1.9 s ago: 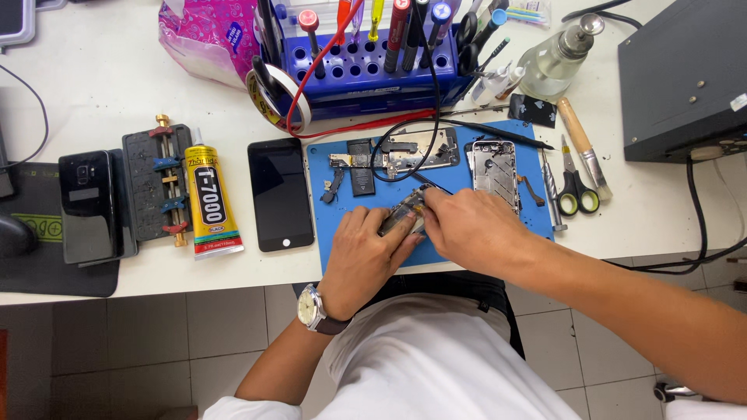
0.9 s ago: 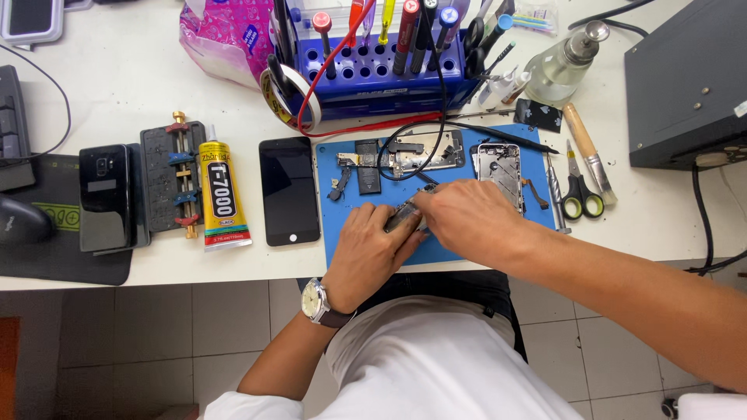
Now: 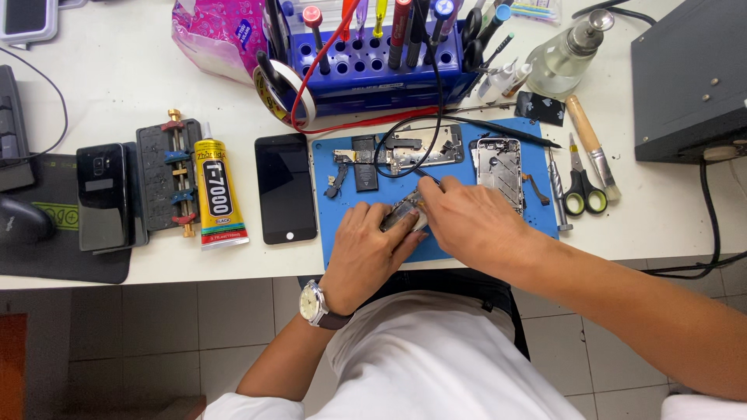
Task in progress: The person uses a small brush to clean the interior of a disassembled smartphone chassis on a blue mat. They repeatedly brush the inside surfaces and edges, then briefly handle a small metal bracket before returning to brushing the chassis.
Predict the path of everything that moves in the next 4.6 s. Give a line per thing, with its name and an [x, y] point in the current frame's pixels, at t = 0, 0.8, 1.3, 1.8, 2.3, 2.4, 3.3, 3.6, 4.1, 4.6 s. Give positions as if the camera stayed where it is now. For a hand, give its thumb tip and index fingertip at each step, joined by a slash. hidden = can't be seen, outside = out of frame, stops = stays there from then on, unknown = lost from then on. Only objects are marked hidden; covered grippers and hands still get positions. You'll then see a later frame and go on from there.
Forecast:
open silver smartphone chassis: [405, 215] [409, 217] [410, 217] [409, 219] [415, 218] [417, 220] [423, 220] stops
small gold-handled precision tool: hidden hidden [422, 205] [420, 206] [431, 209] [435, 209] [442, 205] [439, 202] [442, 200] [462, 207]
left hand: [420, 233]/[417, 216] [422, 235]/[417, 218] [422, 238]/[420, 220] [424, 238]/[419, 221] [426, 242]/[411, 219] [426, 244]/[410, 217] [404, 186]/[409, 192] [413, 189]/[418, 189] [412, 198]/[422, 183] [433, 241]/[419, 205]
right hand: [433, 207]/[434, 206] [435, 212]/[436, 212] [435, 214]/[440, 213] [440, 215]/[438, 212] [442, 219]/[443, 212] [444, 219]/[446, 212] [451, 212]/[448, 207] [449, 208]/[449, 208] [454, 207]/[451, 206] [465, 212]/[465, 210]

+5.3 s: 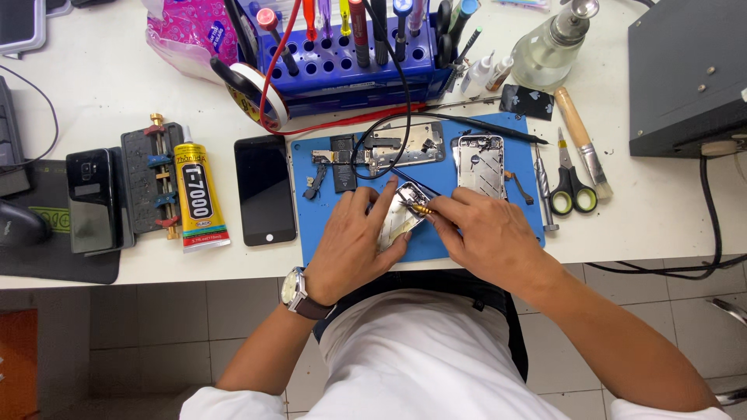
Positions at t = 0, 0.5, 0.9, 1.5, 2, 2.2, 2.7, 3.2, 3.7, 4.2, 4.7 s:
small gold-handled precision tool: [425, 211] [435, 209] [425, 203] [415, 204] [412, 203] [410, 200] [410, 203] [404, 198] stops
left hand: [405, 234]/[396, 181] [407, 234]/[405, 198] [405, 233]/[406, 204] [402, 233]/[403, 205] [402, 233]/[403, 206] stops
right hand: [435, 213]/[435, 214] [439, 212]/[438, 209] [428, 207]/[431, 208] [420, 210]/[426, 212] [421, 210]/[425, 210] [422, 210]/[423, 207] [425, 215]/[428, 213] [416, 201]/[419, 209] [417, 203]/[418, 208] [415, 202]/[423, 207] [414, 196]/[429, 205]

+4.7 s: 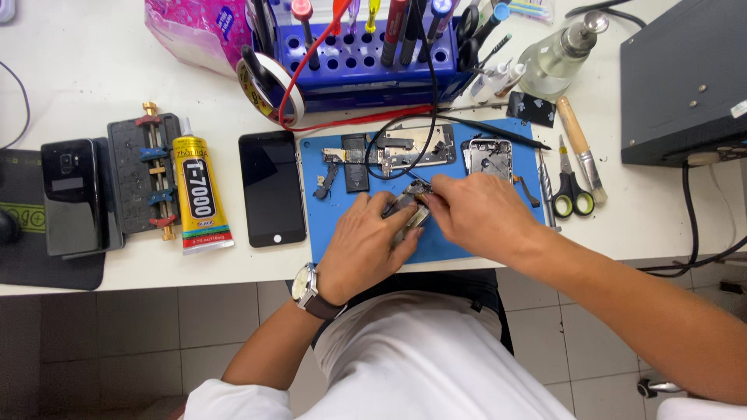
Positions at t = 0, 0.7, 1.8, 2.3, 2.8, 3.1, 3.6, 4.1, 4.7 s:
right hand: [433, 196]/[446, 205] [431, 204]/[443, 206] [429, 205]/[426, 205] [433, 200]/[438, 200] [433, 203]/[432, 198] [432, 201]/[427, 200] [430, 200]/[432, 196] stops

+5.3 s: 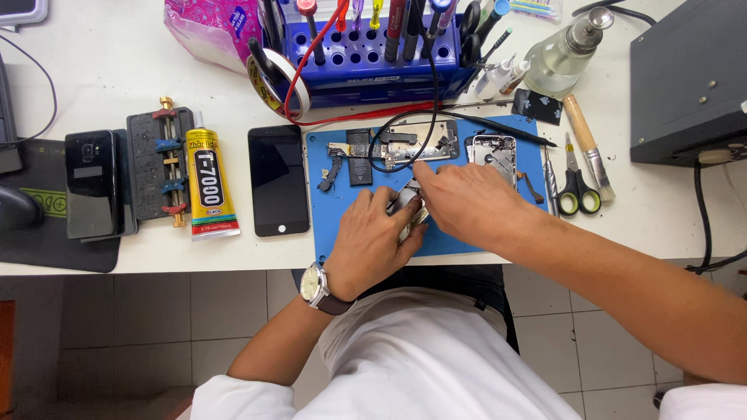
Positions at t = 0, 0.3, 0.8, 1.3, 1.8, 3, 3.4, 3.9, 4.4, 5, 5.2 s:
open silver smartphone chassis: [409, 208] [409, 208] [409, 207] [408, 208] [407, 208] [412, 211] [418, 214] [426, 212] stops
small gold-handled precision tool: hidden hidden hidden hidden hidden [458, 193] [466, 199] [468, 192] [468, 191] [476, 185] [473, 185]
left hand: [420, 228]/[418, 204] [418, 225]/[419, 202] [420, 225]/[420, 201] [418, 226]/[417, 204] [418, 226]/[417, 202] [427, 238]/[407, 191] [418, 190]/[419, 188] [424, 172]/[426, 177] [432, 180]/[441, 177] [429, 190]/[435, 173] [440, 223]/[419, 197]
right hand: [431, 193]/[432, 185] [435, 197]/[436, 191] [434, 194]/[434, 194] [432, 193]/[432, 189] [437, 190]/[434, 187] [453, 193]/[449, 185] [454, 200]/[450, 195] [454, 191]/[451, 188] [455, 190]/[450, 185] [462, 188]/[456, 182] [463, 183]/[453, 181]

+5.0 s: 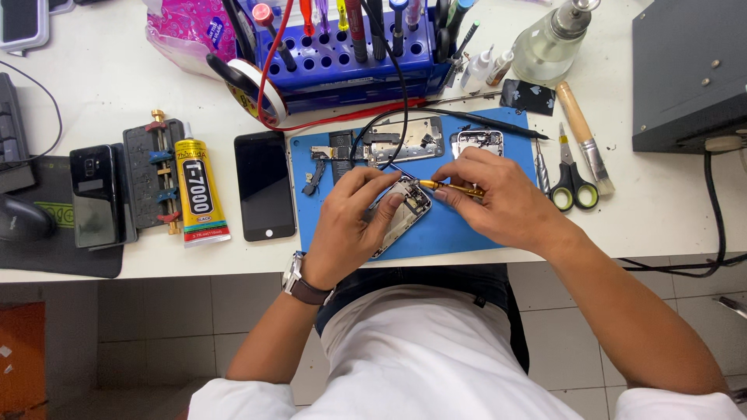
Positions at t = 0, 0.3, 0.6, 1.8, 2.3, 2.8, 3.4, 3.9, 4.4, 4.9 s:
small gold-handled precision tool: [451, 188] [449, 187] [456, 199] [445, 172] [445, 165] [432, 191] [417, 210] [413, 212] [428, 201] [450, 204]
left hand: [399, 196]/[406, 177] [417, 227]/[395, 201] [412, 230]/[391, 180] [412, 219]/[388, 166] [389, 204]/[385, 170] [361, 213]/[360, 157] [376, 238]/[365, 189] [381, 238]/[354, 203] [384, 244]/[397, 226] [391, 240]/[402, 230]
right hand: [437, 191]/[430, 185] [439, 186]/[429, 183] [442, 194]/[435, 190] [429, 176]/[423, 177] [429, 167]/[421, 170] [410, 188]/[408, 181] [395, 214]/[392, 212] [398, 238]/[392, 195] [408, 238]/[398, 189] [449, 213]/[442, 199]

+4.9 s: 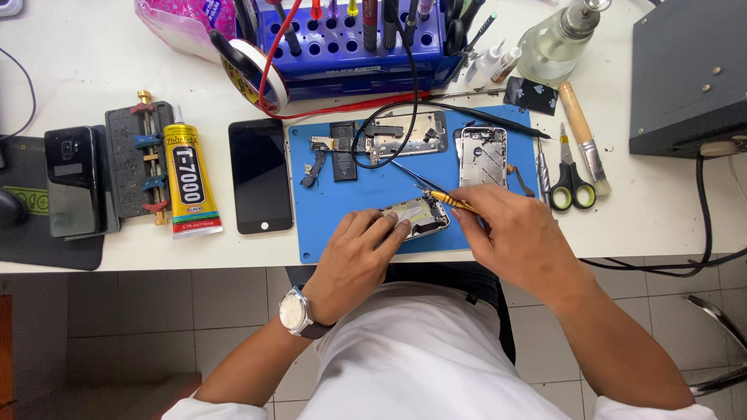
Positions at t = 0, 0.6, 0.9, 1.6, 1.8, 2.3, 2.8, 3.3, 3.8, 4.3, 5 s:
open silver smartphone chassis: [406, 220] [399, 218] [404, 212] [410, 200] [408, 199] [409, 200] [414, 204] [408, 216] [404, 219] stops
small gold-handled precision tool: [456, 203] [461, 193] [454, 183] [471, 194] [464, 197] [470, 203] [477, 189] [463, 179] [452, 217] stops
left hand: [394, 237]/[406, 228] [388, 233]/[403, 226] [394, 226]/[412, 220] [386, 202]/[402, 204] [386, 203]/[394, 203] [384, 203]/[386, 194] [392, 212]/[404, 213] [398, 244]/[410, 223] [398, 242]/[405, 224] [395, 243]/[402, 224] [394, 243]/[399, 224]
right hand: [456, 212]/[448, 197] [445, 201]/[447, 193] [435, 190]/[447, 175] [456, 193]/[477, 187] [453, 199]/[472, 195] [451, 204]/[469, 199] [462, 194]/[481, 188] [450, 176]/[463, 169] [453, 211]/[452, 210] [448, 218]/[449, 215] [447, 216]/[449, 213]

